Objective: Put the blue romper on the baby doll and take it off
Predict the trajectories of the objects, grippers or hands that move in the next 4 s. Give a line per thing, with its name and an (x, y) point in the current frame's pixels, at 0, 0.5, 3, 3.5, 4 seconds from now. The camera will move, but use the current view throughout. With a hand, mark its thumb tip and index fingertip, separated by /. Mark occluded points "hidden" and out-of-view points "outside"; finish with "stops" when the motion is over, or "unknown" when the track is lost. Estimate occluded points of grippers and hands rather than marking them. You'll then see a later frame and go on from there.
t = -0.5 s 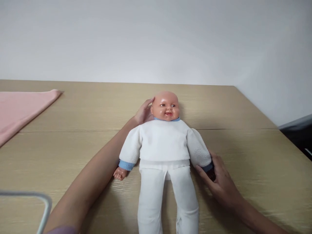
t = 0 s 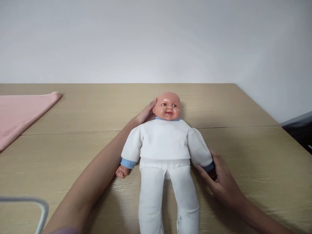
left hand: (156, 98)/(170, 105) (156, 98)/(163, 96) unknown

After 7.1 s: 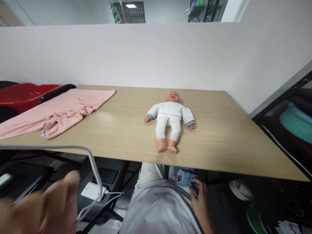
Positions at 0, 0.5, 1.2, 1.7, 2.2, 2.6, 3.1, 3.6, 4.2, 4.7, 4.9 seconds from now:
blue romper: (185, 177) (185, 177) (186, 179) (175, 180) (169, 195) (171, 189) (170, 180) (167, 182) (165, 186) (167, 178) (167, 164)
right hand: (191, 185)/(192, 182) (201, 177)/(197, 177) (194, 172)/(194, 170) (190, 184)/(181, 185) (192, 173)/(193, 177) (178, 197)/(179, 184) (174, 191)/(167, 171) (169, 173)/(164, 163) (175, 192)/(161, 172) (179, 198)/(156, 171) (168, 171)/(161, 154)

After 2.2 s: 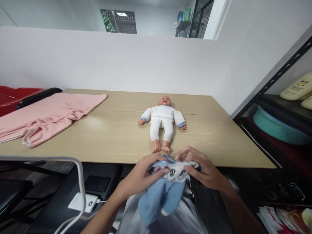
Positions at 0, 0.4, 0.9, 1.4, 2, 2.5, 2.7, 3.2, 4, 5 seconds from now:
blue romper: (165, 189) (166, 185) (164, 177) (162, 179) (161, 183) (162, 174) (162, 162) (162, 144) (160, 151) (159, 152)
left hand: (167, 171)/(166, 168) (162, 170)/(164, 170) (157, 169)/(159, 160) (154, 177)/(158, 168) (145, 191)/(160, 172) (151, 166)/(158, 163) (157, 164)/(159, 149) (155, 140)/(154, 140) (152, 146)/(152, 145) (149, 155)/(149, 143)
right hand: (183, 166)/(185, 170) (172, 191)/(173, 180) (169, 185)/(162, 169) (163, 169)/(159, 162) (170, 185)/(156, 170) (173, 189)/(152, 169) (162, 167)/(156, 154) (160, 139)/(160, 142) (160, 153)/(164, 151) (161, 151)/(157, 141)

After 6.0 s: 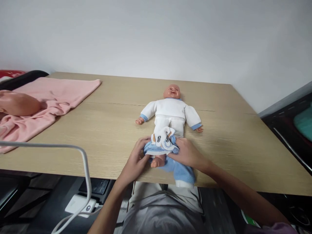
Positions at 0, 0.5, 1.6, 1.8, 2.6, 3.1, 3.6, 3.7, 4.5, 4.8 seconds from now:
blue romper: (167, 152) (169, 147) (177, 154) (176, 152) (179, 149) (179, 151) (176, 150) (176, 151) (175, 143) (175, 143)
left hand: (151, 152)/(154, 143) (154, 148)/(153, 138) (177, 140)/(175, 137) (173, 142)/(179, 139) (173, 142)/(184, 135) (173, 147)/(184, 142) (177, 139)/(181, 141) (179, 139)/(183, 140) (170, 138)/(177, 139) (171, 138)/(179, 138)
right hand: (168, 152)/(169, 149) (168, 151)/(167, 142) (185, 152)/(181, 149) (187, 144)/(174, 140) (188, 140)/(175, 140) (186, 148)/(185, 149) (186, 155)/(182, 149) (189, 162)/(179, 151) (191, 148)/(176, 142) (194, 156)/(178, 150)

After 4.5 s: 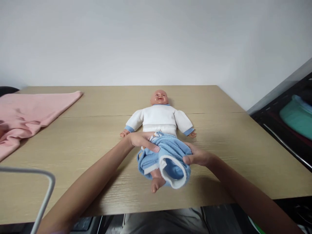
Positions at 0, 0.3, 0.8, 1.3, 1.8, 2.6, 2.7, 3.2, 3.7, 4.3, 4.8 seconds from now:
blue romper: (165, 157) (166, 157) (166, 155) (165, 157) (165, 157) (177, 173) (176, 175) (177, 175) (174, 175) (171, 170) (168, 163)
left hand: (159, 153)/(168, 151) (160, 153)/(170, 150) (165, 152)/(164, 153) (153, 164)/(158, 156) (174, 151)/(172, 149) (172, 172)/(174, 162) (170, 173)/(175, 161) (176, 173)/(176, 155) (169, 177)/(183, 158) (177, 174)/(189, 151) (171, 164)/(178, 156)
right hand: (184, 162)/(168, 154) (188, 172)/(171, 164) unknown

